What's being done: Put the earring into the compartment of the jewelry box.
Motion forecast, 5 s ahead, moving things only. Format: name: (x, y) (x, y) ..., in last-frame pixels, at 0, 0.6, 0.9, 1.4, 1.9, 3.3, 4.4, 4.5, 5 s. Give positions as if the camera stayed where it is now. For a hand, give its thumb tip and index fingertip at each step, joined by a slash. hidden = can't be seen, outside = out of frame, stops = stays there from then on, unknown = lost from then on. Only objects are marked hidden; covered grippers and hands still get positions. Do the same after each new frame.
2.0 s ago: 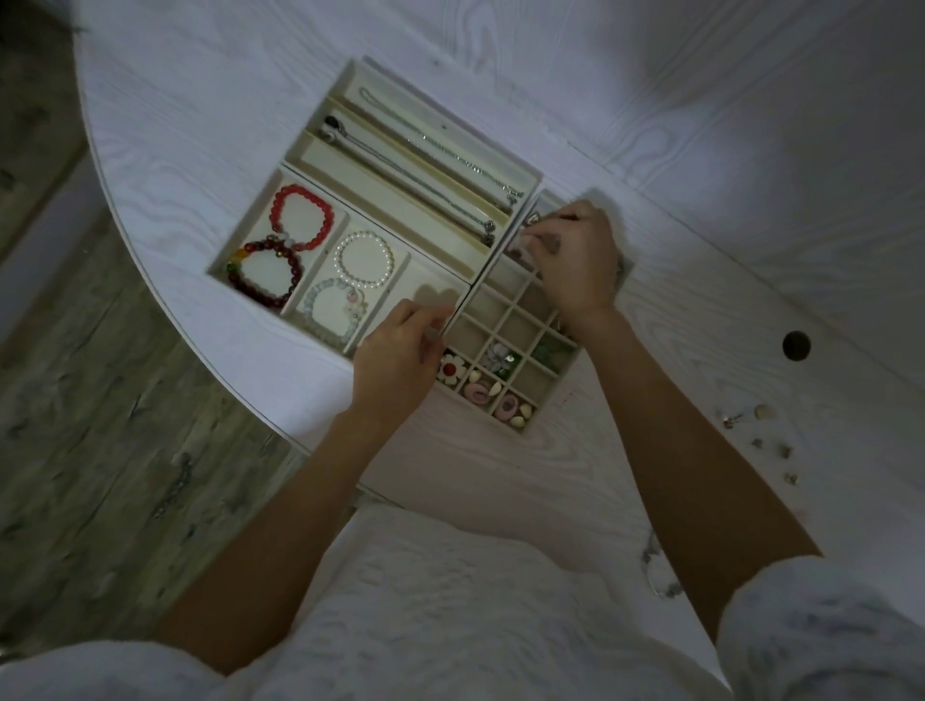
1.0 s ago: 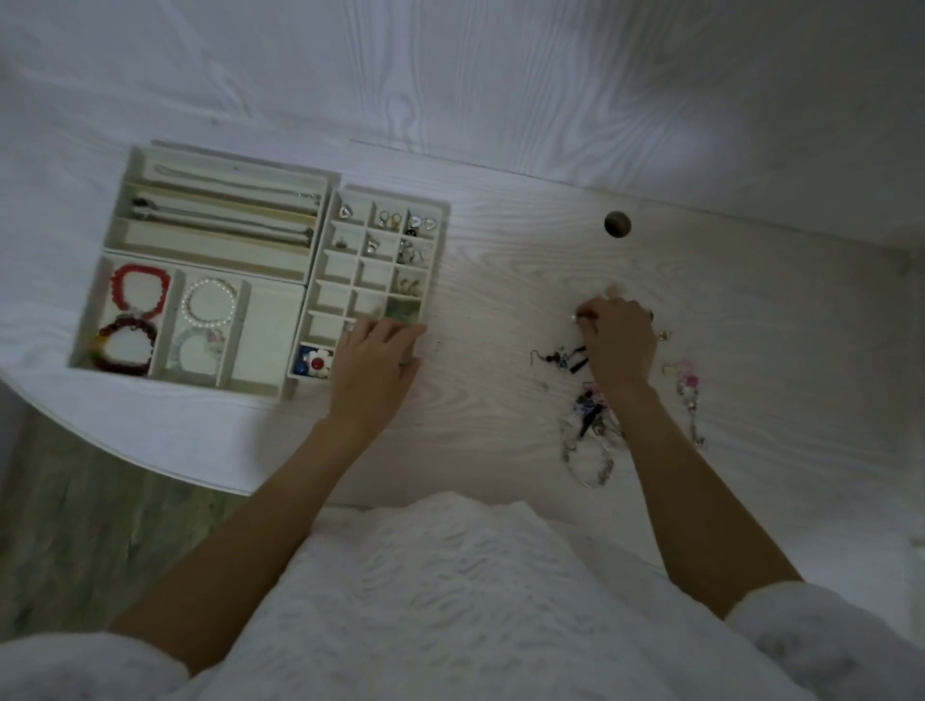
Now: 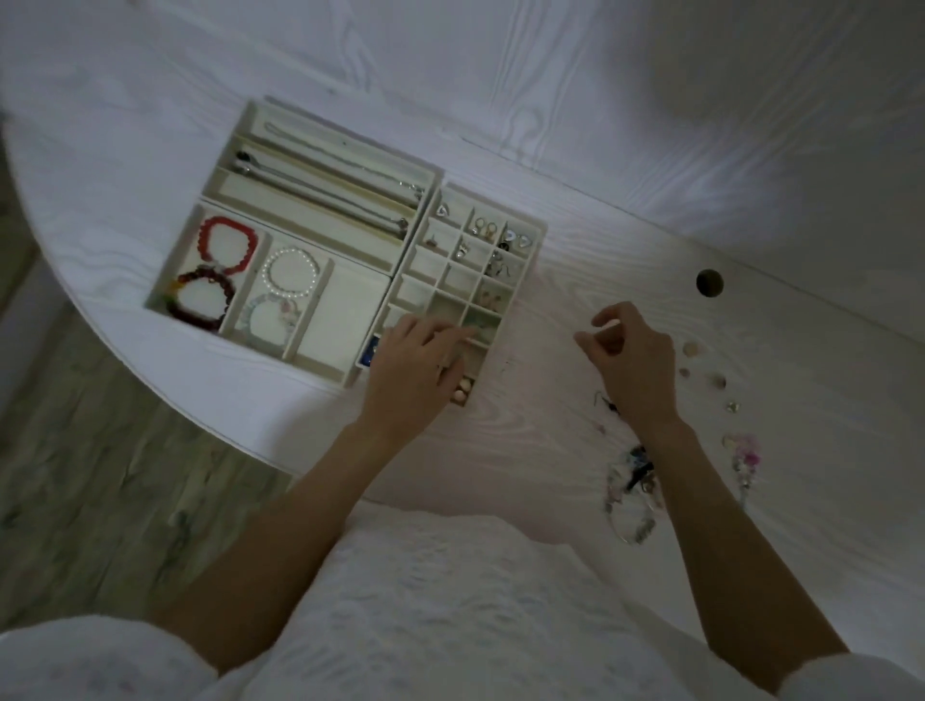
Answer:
small silver earring: (578, 337) (469, 257) stops
round black stud earring: (691, 348) (691, 348) (691, 348) (691, 348) (691, 348) hidden (515, 287) (489, 275) (450, 278)
left hand: (455, 351)/(465, 330) (377, 313)/(376, 296) (377, 311)/(374, 298) (378, 309)/(377, 295) (375, 300)/(377, 295) (485, 359)/(498, 325) (382, 311)/(376, 286) stops
right hand: (579, 330)/(593, 330) (479, 259)/(475, 254) (494, 249)/(483, 238) (484, 242)/(486, 248) (489, 244)/(489, 248) (685, 356)/(678, 354) (519, 290)/(518, 279) (492, 276)/(486, 267) (462, 271)/(462, 265)

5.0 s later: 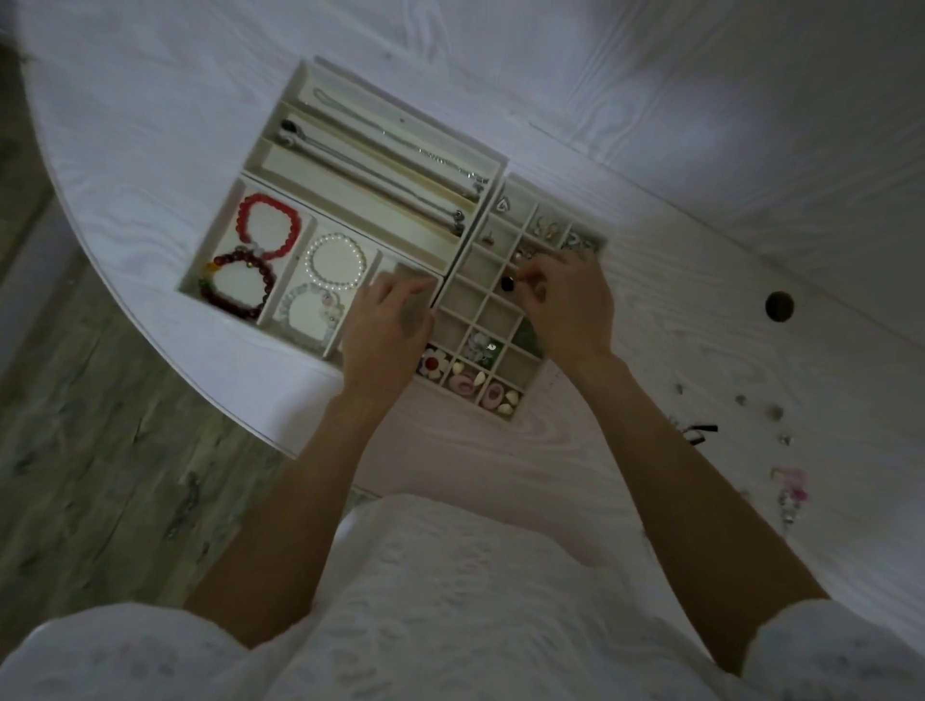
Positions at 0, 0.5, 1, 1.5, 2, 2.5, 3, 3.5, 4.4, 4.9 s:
round black stud earring: (775, 412) (775, 412) (775, 412) (775, 412) (775, 412) (740, 416) (707, 421) (665, 387) (520, 294) (522, 292)
left hand: (429, 311)/(427, 282) (429, 311)/(429, 279) (429, 312)/(429, 280) (429, 309)/(428, 280) (463, 320)/(451, 293) (532, 381)/(548, 347) (535, 372)/(549, 343) (544, 371)/(547, 349) (425, 318)/(430, 291) (425, 312)/(428, 285)
right hand: (523, 278)/(521, 270) (515, 273)/(521, 278) (529, 278)/(525, 279) (508, 272)/(510, 266) (514, 275)/(515, 271) (780, 442)/(785, 424) (712, 430)/(709, 419) (670, 395)/(677, 397) (534, 286)/(532, 283) (530, 279)/(528, 279)

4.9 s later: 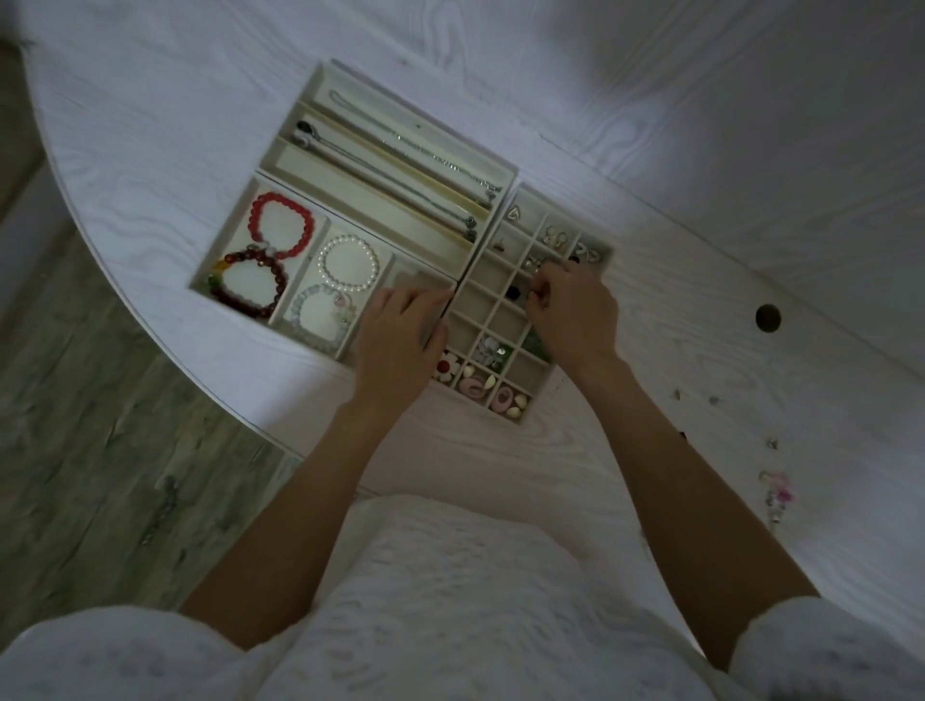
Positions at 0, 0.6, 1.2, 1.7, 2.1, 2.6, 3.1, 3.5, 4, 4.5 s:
dark ribbon dangle earring: (677, 438) (677, 438) (677, 438) (677, 438) (677, 438) (677, 438) (677, 438) (633, 418) (628, 430) (571, 357)
right hand: (540, 286)/(538, 285) (537, 295)/(531, 291) (538, 292)/(538, 286) (540, 283)/(528, 279) (550, 286)/(539, 280) (532, 291)/(533, 268) (672, 435)/(679, 417) (632, 424)/(642, 411) (636, 431)/(639, 430) (576, 369)/(579, 366)

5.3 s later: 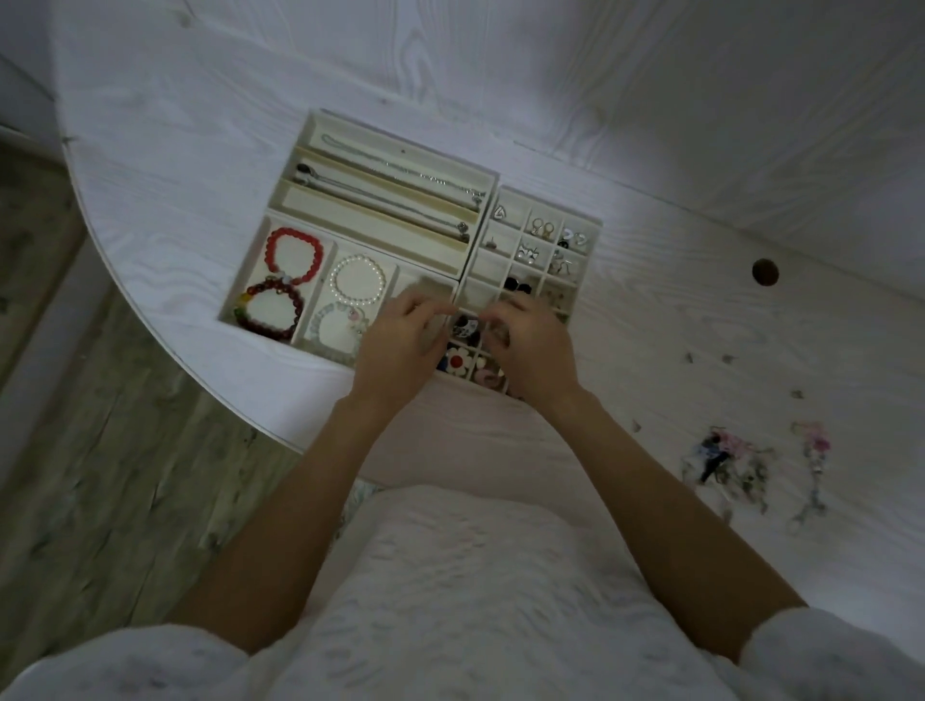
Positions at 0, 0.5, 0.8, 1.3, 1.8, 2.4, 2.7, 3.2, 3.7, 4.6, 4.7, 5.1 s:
left hand: (444, 329)/(449, 311) (443, 344)/(446, 335) (430, 335)/(434, 317) (434, 335)/(438, 311) (441, 339)/(451, 320) (433, 332)/(440, 311) (435, 336)/(442, 312) (444, 339)/(456, 329) (438, 345)/(448, 333) (441, 347)/(450, 332) (441, 349)/(451, 332) (458, 350)/(460, 333)
right hand: (492, 330)/(487, 324) (475, 336)/(487, 337) (455, 313)/(484, 325) (486, 327)/(488, 331) (490, 334)/(489, 333) (492, 344)/(484, 332) (487, 344)/(477, 329) (479, 325)/(493, 333) (480, 310)/(480, 319) (503, 337)/(505, 342) (503, 338)/(503, 342) (531, 343)/(515, 336)

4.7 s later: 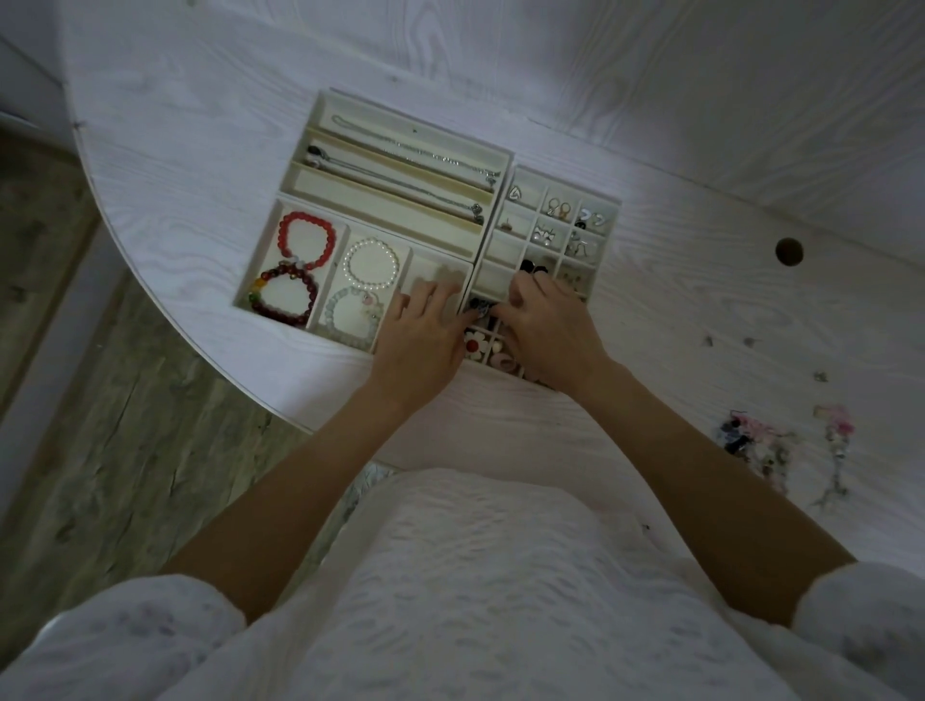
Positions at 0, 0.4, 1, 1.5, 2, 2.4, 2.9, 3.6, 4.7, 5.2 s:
dark ribbon dangle earring: (734, 434) (734, 434) (734, 434) (692, 408) (707, 343) (523, 297) (479, 290) (479, 303) (485, 309) (485, 312)
left hand: (457, 333)/(466, 316) (475, 334)/(476, 317) (557, 380)/(558, 341) (553, 382)/(560, 347) (565, 360)/(559, 339) (462, 335)/(457, 303) (457, 326)/(453, 296) (455, 323)/(454, 296) (458, 319)/(468, 304) (467, 328)/(469, 325)
right hand: (519, 322)/(519, 326) (549, 326)/(532, 319) (707, 442)/(720, 418) (680, 398)/(688, 392) (681, 345)/(695, 344) (522, 290)/(523, 285) (485, 281)/(484, 273) (487, 292)/(485, 284) (509, 307)/(509, 309) (505, 312)/(492, 300)

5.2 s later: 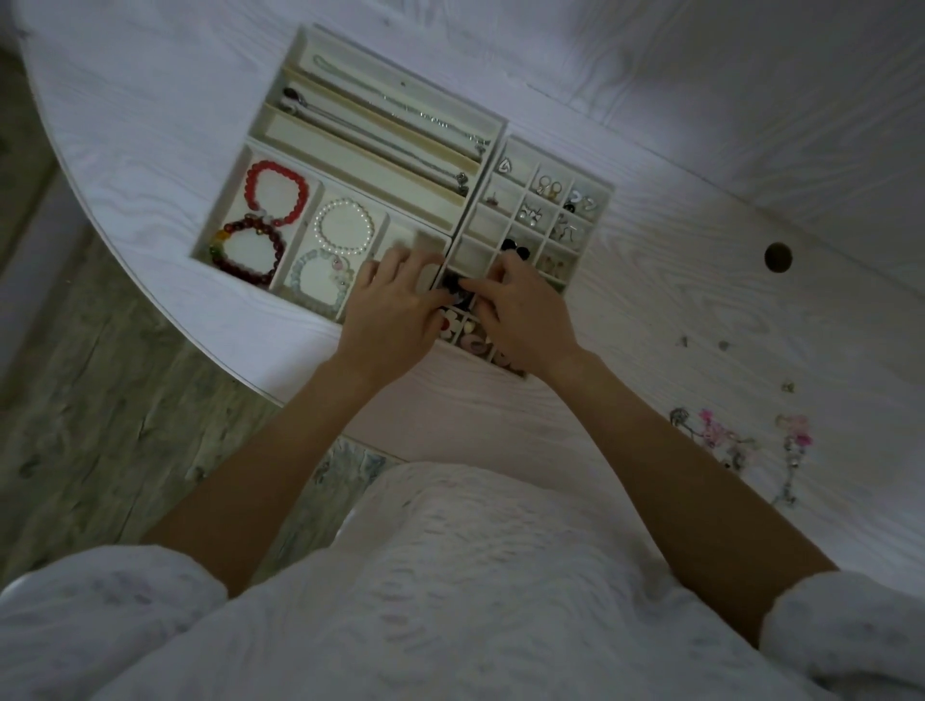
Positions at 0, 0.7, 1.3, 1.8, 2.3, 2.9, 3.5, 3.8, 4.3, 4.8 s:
tiny stud earring: (619, 407) (619, 407) (619, 407) (619, 407) (619, 407) (619, 407) (619, 407) (619, 407) (603, 390) (595, 331)
left hand: (437, 306)/(442, 302) (429, 305)/(441, 301) (426, 302)/(438, 297) (427, 306)/(440, 298) (429, 305)/(440, 298) (458, 315)/(454, 306) (525, 374)/(534, 341) (523, 374)/(534, 340) (523, 376)/(533, 344) (532, 347)/(531, 338)
right hand: (479, 293)/(468, 278) (472, 309)/(483, 306) (496, 290)/(492, 292) (493, 296)/(489, 300) (500, 312)/(486, 299) (570, 343)/(547, 333) (637, 417)/(646, 395) (642, 418)/(639, 389) (611, 396)/(616, 399) (609, 338)/(600, 325)

